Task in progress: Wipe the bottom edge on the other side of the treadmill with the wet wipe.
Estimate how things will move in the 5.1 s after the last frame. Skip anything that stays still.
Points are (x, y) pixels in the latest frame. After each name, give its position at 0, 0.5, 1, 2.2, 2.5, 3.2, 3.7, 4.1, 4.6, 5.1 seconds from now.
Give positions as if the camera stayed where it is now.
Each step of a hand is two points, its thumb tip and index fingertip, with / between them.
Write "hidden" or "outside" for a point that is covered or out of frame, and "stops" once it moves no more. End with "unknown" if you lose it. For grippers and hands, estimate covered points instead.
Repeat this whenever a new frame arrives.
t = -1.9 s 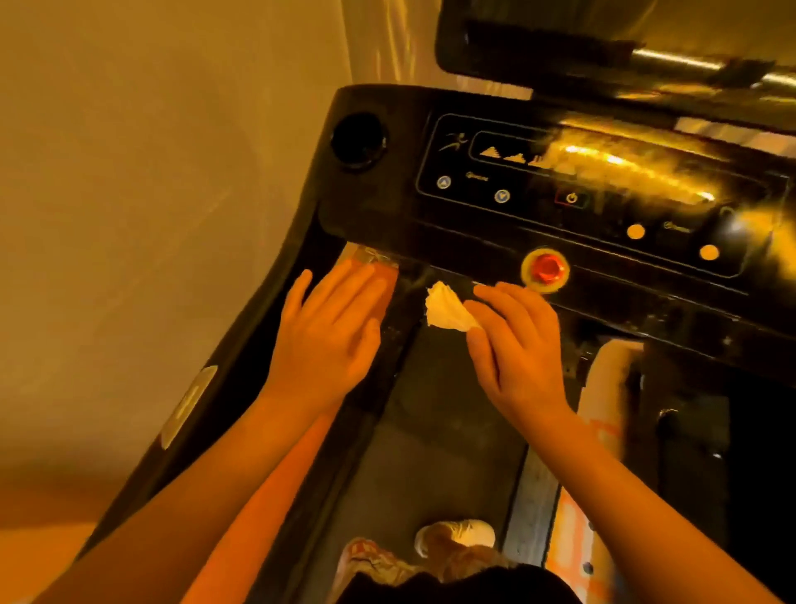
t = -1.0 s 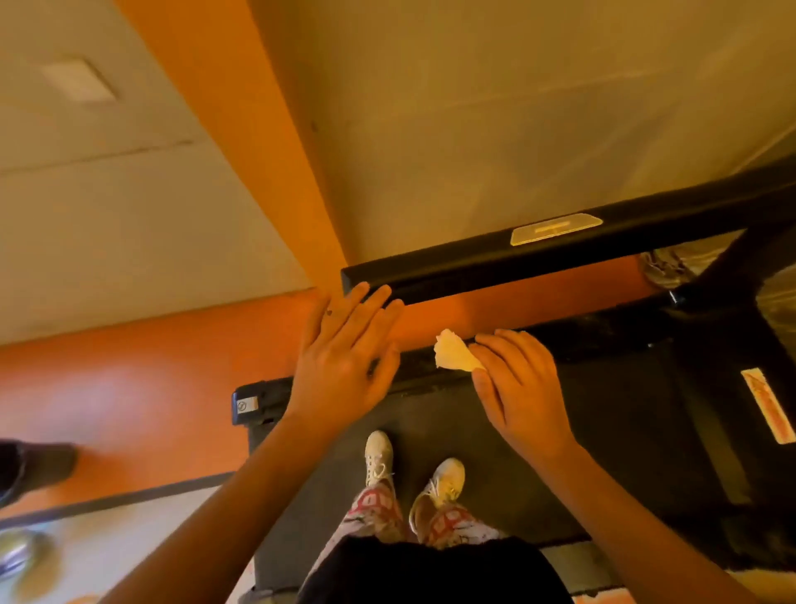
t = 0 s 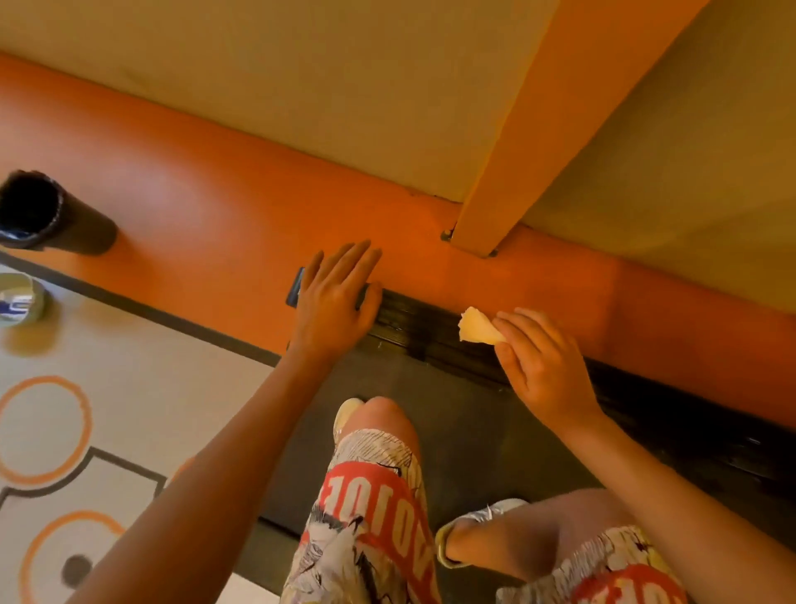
folded white wet wipe: (480, 328) (402, 318) (391, 305) (363, 284) (342, 275) (311, 269) (314, 278) (313, 275) (314, 270) (320, 269)
left hand: (375, 277)/(374, 246) (372, 302)/(371, 282) (375, 302)/(374, 286) (363, 299)/(365, 280) (334, 292)/(340, 272) (317, 284)/(310, 266) (320, 294)/(311, 276) (319, 291)/(310, 273) (320, 285)/(312, 268) (326, 282)/(320, 266)
right hand: (501, 339)/(499, 319) (413, 322)/(413, 313) (399, 313)/(402, 301) (420, 331)/(428, 310) stops

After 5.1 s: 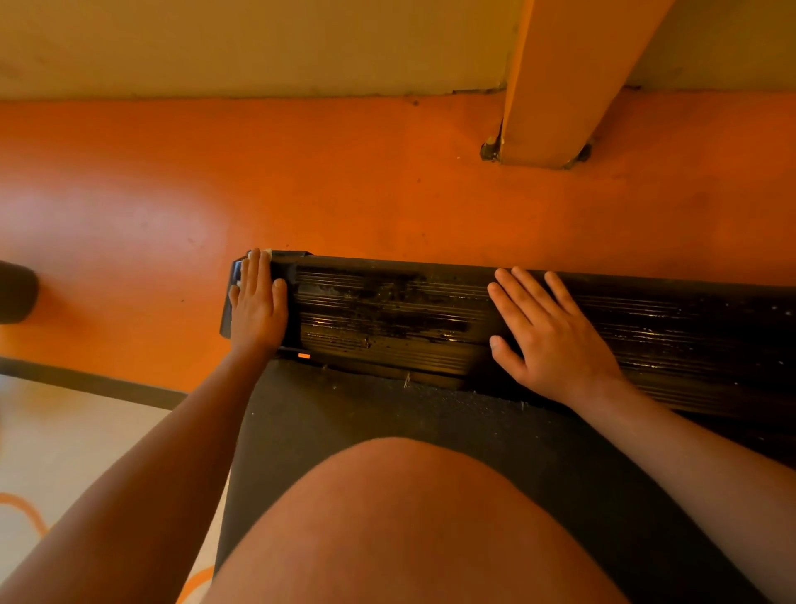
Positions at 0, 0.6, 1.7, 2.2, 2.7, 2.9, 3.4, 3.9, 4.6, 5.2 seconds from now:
folded white wet wipe: (261, 258) (277, 280) (288, 262) (294, 278) (306, 277) (301, 263) (333, 268) (320, 287) (344, 272) (348, 265)
left hand: (276, 279)/(261, 253) (291, 307)/(275, 278) (306, 293)/(288, 261) (316, 308)/(293, 276) (321, 310)/(305, 276) (320, 296)/(303, 263) (353, 304)/(334, 266) (338, 323)/(317, 285) (360, 315)/(344, 273) (362, 308)/(348, 265)

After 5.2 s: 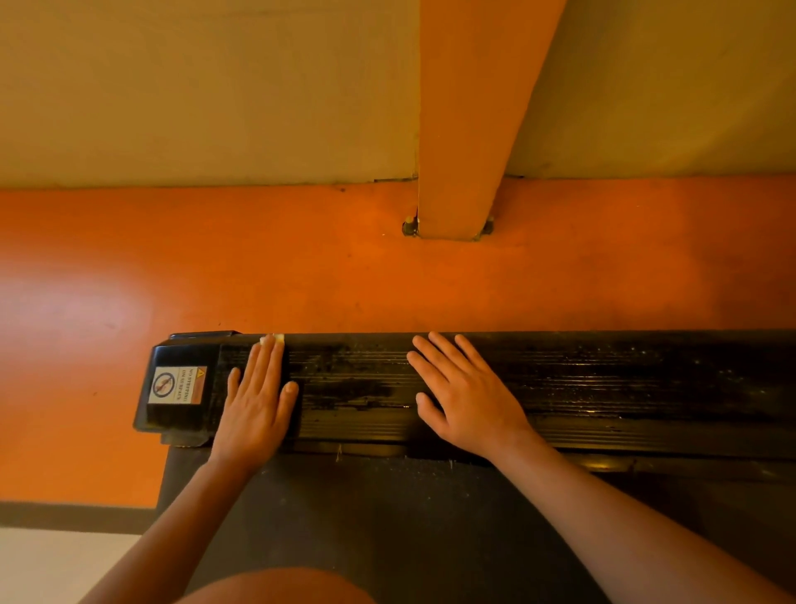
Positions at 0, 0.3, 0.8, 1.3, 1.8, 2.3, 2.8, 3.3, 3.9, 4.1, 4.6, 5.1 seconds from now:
folded white wet wipe: (274, 341) (273, 360) (286, 343) (285, 325) (289, 335) (299, 335) (306, 351) (303, 350) (311, 333) (312, 358) (324, 335) (330, 331)
left hand: (289, 383)/(274, 342) (291, 405)/(275, 363) (299, 387)/(286, 342) (300, 360)/(284, 321) (310, 375)/(291, 335) (316, 377)/(300, 333) (327, 396)/(307, 351) (325, 394)/(303, 351) (335, 374)/(316, 332) (340, 404)/(316, 359) (349, 375)/(327, 335) (351, 367)/(332, 328)

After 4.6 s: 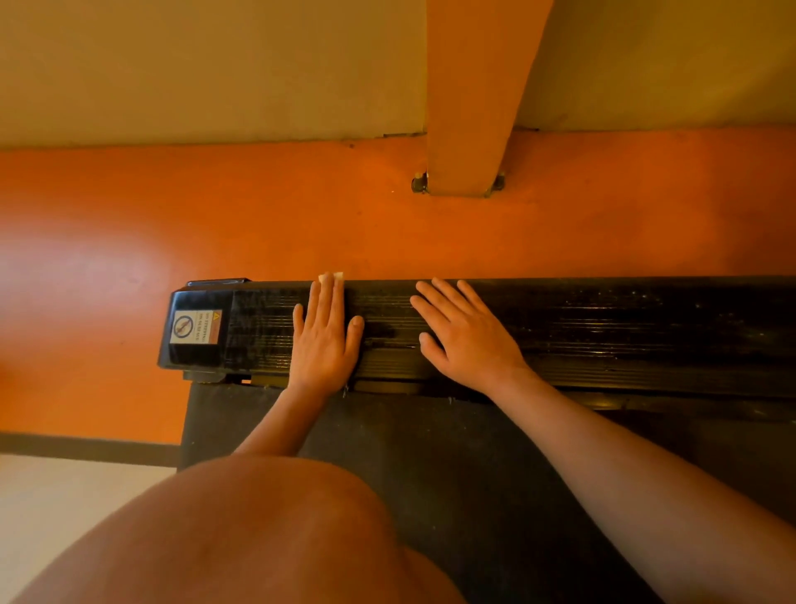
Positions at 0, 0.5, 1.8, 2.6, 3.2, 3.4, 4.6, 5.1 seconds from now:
folded white wet wipe: (332, 280) (337, 277) (354, 277) (356, 307) (361, 292) (359, 314) (360, 296) (366, 323)
left hand: (356, 317)/(335, 280) (358, 310)/(339, 273) (376, 316)/(359, 277) (378, 352)/(359, 309) (384, 332)/(370, 285) (329, 318)/(314, 279) (327, 309)/(321, 275) (325, 310)/(321, 279)
right hand: (422, 330)/(416, 294) (421, 329)/(416, 293) (424, 327)/(418, 293) (423, 329)/(417, 295) (423, 329)/(417, 295) (419, 326)/(417, 294) (349, 315)/(369, 268) (356, 352)/(375, 302)

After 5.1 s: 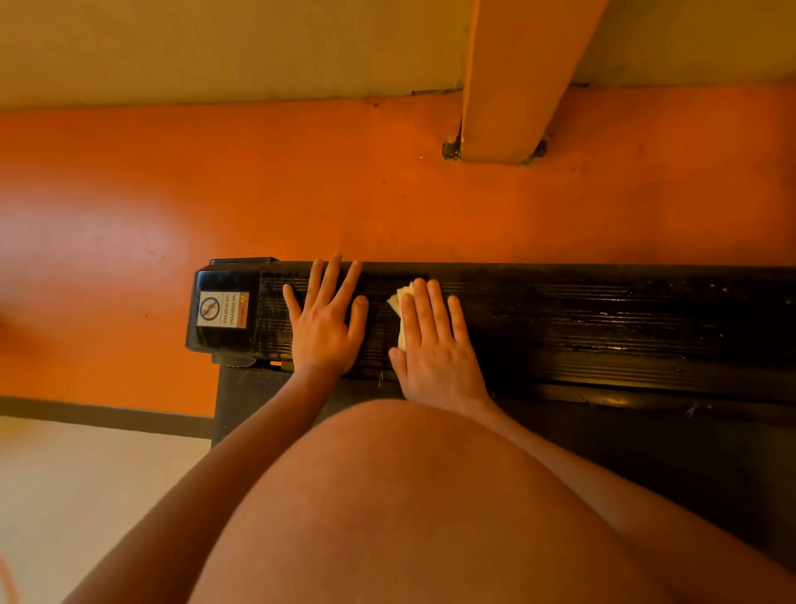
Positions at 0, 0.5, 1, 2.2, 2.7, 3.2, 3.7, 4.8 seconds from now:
folded white wet wipe: (403, 311) (409, 299) (412, 282) (411, 280) (418, 283) (424, 300) (439, 327) (448, 289)
right hand: (392, 342)/(412, 289) (401, 327)/(420, 275) (411, 308)/(424, 263) (405, 308)/(424, 258) (412, 308)/(432, 261) (417, 329)/(436, 280) (439, 359)/(452, 310) (441, 316)/(464, 269)

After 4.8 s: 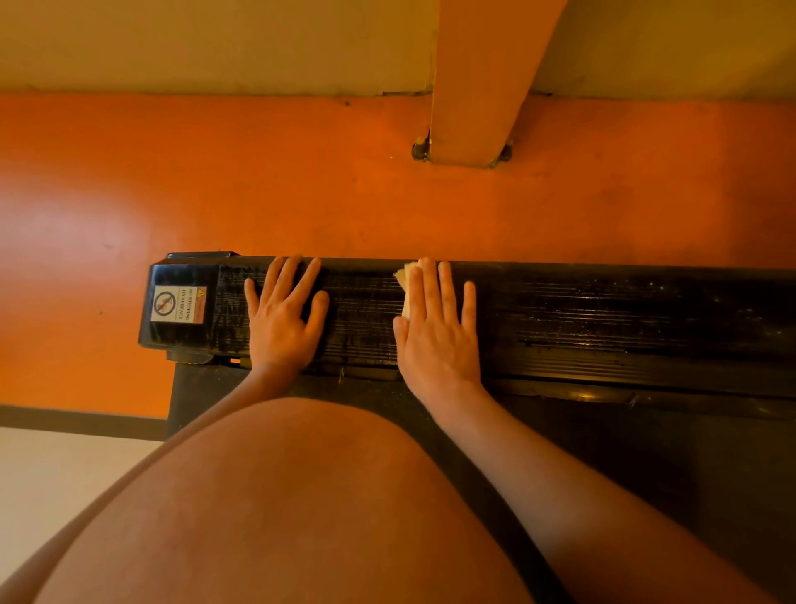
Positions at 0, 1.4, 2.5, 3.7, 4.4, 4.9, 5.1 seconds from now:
folded white wet wipe: (408, 285) (418, 287) (431, 320) (457, 280) (460, 278) (455, 313) (464, 271)
left hand: (319, 291)/(313, 259) (317, 291)/(312, 262) (316, 292)/(312, 261) (317, 290)/(314, 261) (435, 308)/(433, 264) stops
right hand: (401, 313)/(424, 266) (412, 315)/(435, 269) (426, 354)/(445, 306) (451, 311)/(468, 262) (459, 300)/(474, 254) (454, 341)/(476, 296) (459, 293)/(484, 252)

